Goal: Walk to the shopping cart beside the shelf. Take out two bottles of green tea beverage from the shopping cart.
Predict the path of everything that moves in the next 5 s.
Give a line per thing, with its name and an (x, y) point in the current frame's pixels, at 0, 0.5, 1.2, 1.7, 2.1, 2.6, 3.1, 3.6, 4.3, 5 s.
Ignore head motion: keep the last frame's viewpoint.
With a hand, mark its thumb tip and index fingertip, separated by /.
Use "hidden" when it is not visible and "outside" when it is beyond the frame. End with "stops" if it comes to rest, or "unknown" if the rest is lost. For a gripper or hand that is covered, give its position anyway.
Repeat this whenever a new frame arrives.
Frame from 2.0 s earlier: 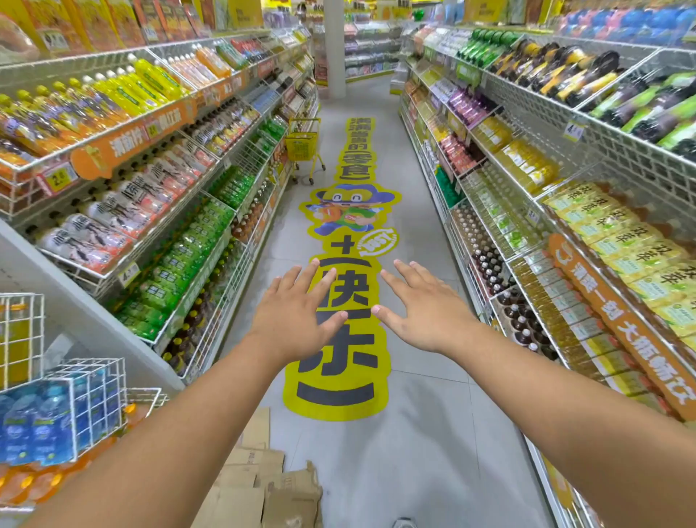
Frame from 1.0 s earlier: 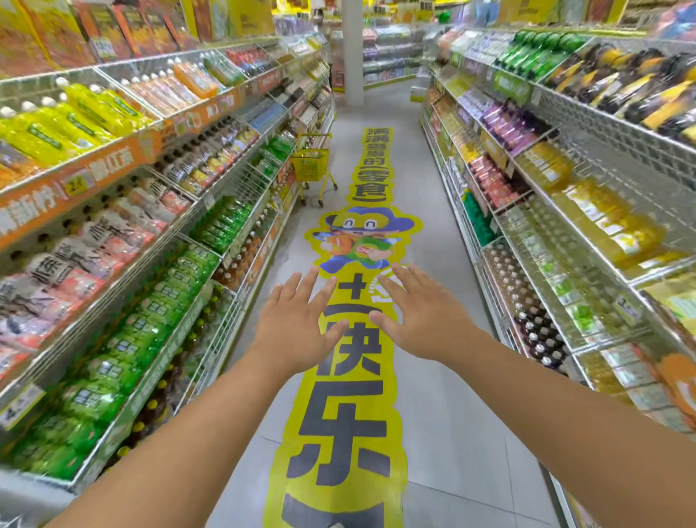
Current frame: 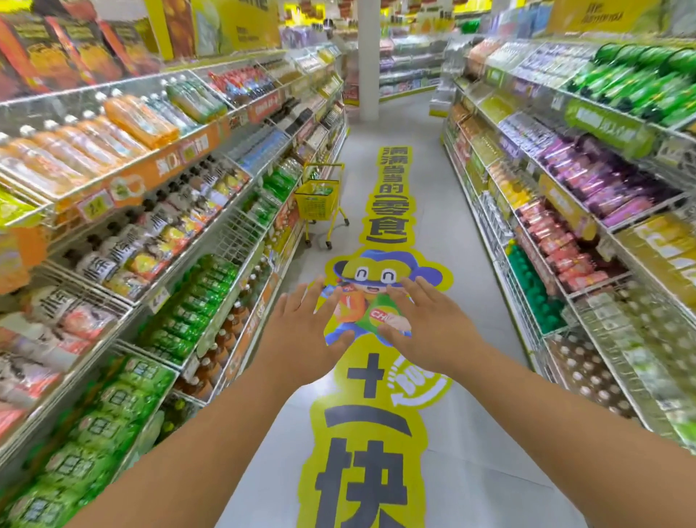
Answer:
left hand: (350, 331)/(334, 293) (343, 226)/(334, 207) (344, 161)/(339, 150) (346, 138)/(341, 129) (339, 128)/(335, 119) (341, 118)/(336, 112) (343, 112)/(337, 111) (325, 117)/(318, 114) (309, 136)/(299, 136) (313, 174)/(304, 177)
right hand: (379, 327)/(395, 301) (362, 226)/(372, 216) (356, 156)/(362, 151) (355, 132)/(359, 129) (346, 119)/(352, 118) (346, 117)/(349, 111) (347, 111)/(348, 108) (327, 112)/(326, 112) (312, 134)/(306, 134) (317, 173)/(311, 174)

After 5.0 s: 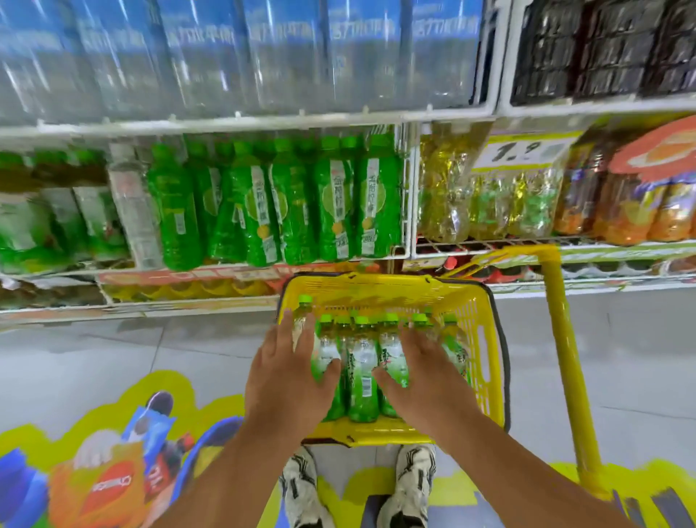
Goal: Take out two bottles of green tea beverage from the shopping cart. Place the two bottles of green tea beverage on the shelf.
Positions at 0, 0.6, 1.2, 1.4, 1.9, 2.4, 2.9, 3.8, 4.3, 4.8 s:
green tea bottle: (304, 337) (304, 337) (302, 339) (305, 340) (305, 348) (301, 342) (88, 339) hidden hidden hidden
green tea bottle: (363, 370) (363, 370) (357, 364) (355, 363) (371, 361) (378, 344) (356, 323) hidden hidden hidden
left hand: (338, 354)/(308, 306) (331, 355)/(296, 316) (312, 351)/(292, 313) (321, 359)/(287, 319) (323, 355)/(284, 321) (319, 346)/(307, 326) (221, 333)/(187, 291) unknown
right hand: (375, 363)/(400, 319) (350, 368)/(377, 346) (348, 375)/(367, 361) (348, 371)/(365, 357) (361, 365)/(376, 349) (365, 348)/(387, 327) (324, 342)/(374, 284) unknown

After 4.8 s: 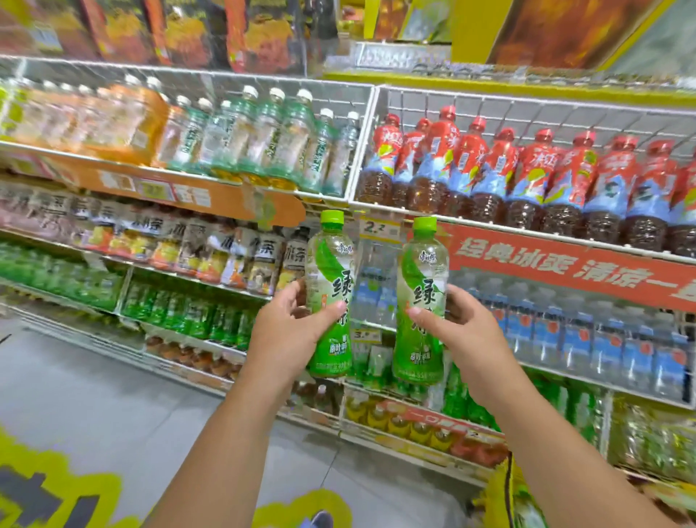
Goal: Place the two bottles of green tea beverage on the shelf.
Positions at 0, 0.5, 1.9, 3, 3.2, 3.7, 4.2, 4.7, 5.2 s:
green tea bottle: (329, 295) (215, 261) (228, 335) (290, 331) (292, 330) (297, 329) (298, 330) (287, 326) (287, 326)
green tea bottle: (421, 302) (278, 260) (252, 344) (305, 334) (304, 333) (308, 333) (310, 333) (298, 329) (298, 329)
left hand: (350, 302)/(320, 280) (228, 259)/(210, 255) (233, 347)/(233, 334) (298, 335)/(290, 330) (300, 333)/(289, 327) (302, 335)/(294, 328) (301, 335)/(293, 333) (293, 334)/(294, 319) (258, 328)/(262, 311)
right hand: (411, 307)/(431, 276) (276, 269)/(296, 247) (251, 358)/(267, 348) (303, 337)/(315, 333) (304, 337)/(312, 334) (306, 336)/(316, 331) (307, 340)/(319, 337) (300, 336)/(314, 324) (273, 336)/(293, 321)

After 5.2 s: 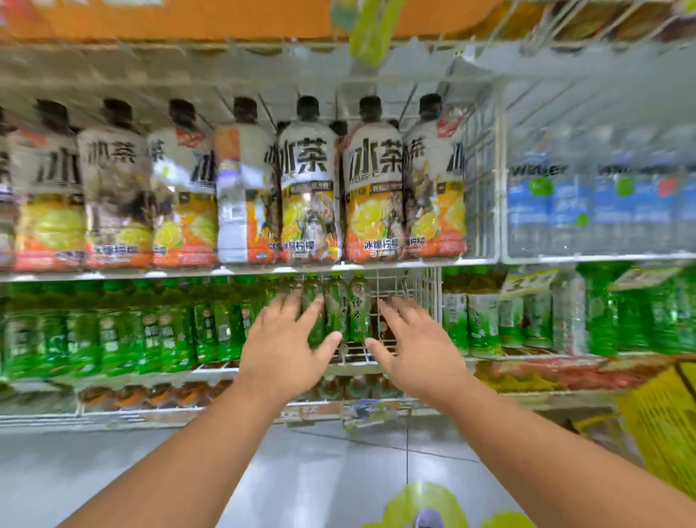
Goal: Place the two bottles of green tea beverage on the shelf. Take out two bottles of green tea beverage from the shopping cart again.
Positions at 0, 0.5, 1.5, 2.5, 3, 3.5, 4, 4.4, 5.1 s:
left hand: (338, 331)/(317, 295) (405, 353)/(347, 227) unknown
right hand: (367, 336)/(381, 296) (489, 377)/(505, 260) unknown

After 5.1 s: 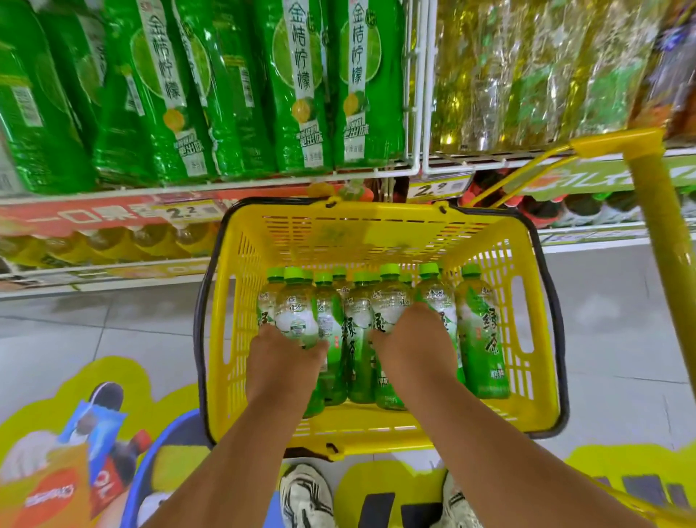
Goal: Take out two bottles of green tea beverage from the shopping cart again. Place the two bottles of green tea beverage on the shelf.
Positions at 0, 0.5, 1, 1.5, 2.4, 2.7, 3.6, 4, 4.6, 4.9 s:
green tea bottle: (298, 341) (302, 342) (301, 295) hidden hidden hidden hidden hidden hidden hidden
green tea bottle: (393, 336) (391, 339) (489, 292) hidden hidden hidden hidden hidden hidden hidden
left hand: (325, 341)/(277, 336) (326, 342)/(306, 340) (338, 302)/(300, 285) unknown
right hand: (373, 331)/(407, 318) (374, 342)/(408, 321) (461, 285)/(491, 257) unknown

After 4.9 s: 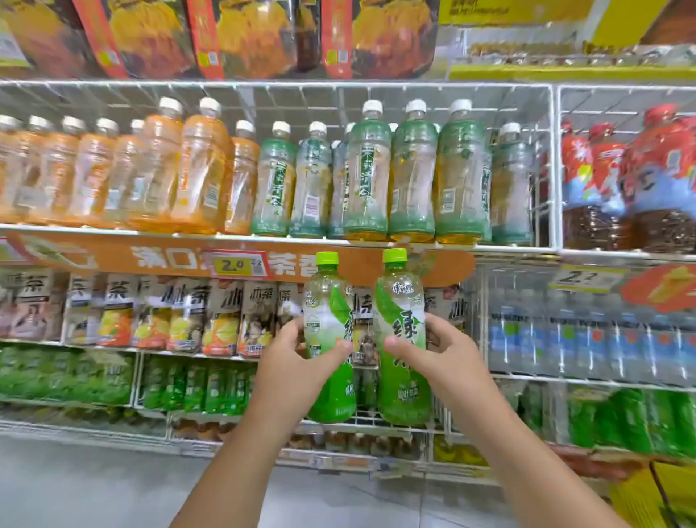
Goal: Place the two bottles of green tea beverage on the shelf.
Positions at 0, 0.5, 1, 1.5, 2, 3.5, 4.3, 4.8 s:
green tea bottle: (328, 337) (372, 404) (393, 431) (395, 402) (397, 384) (405, 380) stops
green tea bottle: (400, 337) (419, 415) (428, 446) (428, 412) (423, 389) (417, 376) stops
left hand: (358, 338)/(324, 316) (387, 420)/(373, 398) (404, 438)/(391, 425) (405, 404)/(394, 402) (406, 383)/(391, 376) (411, 382)/(391, 370) (400, 400)/(387, 377) (387, 406)/(378, 383)
right hand: (386, 338)/(404, 303) (409, 426)/(415, 402) (418, 451)/(423, 434) (419, 408)/(428, 401) (412, 383)/(426, 376) (422, 401)/(422, 389) (416, 401)/(425, 386) (413, 393)/(421, 376)

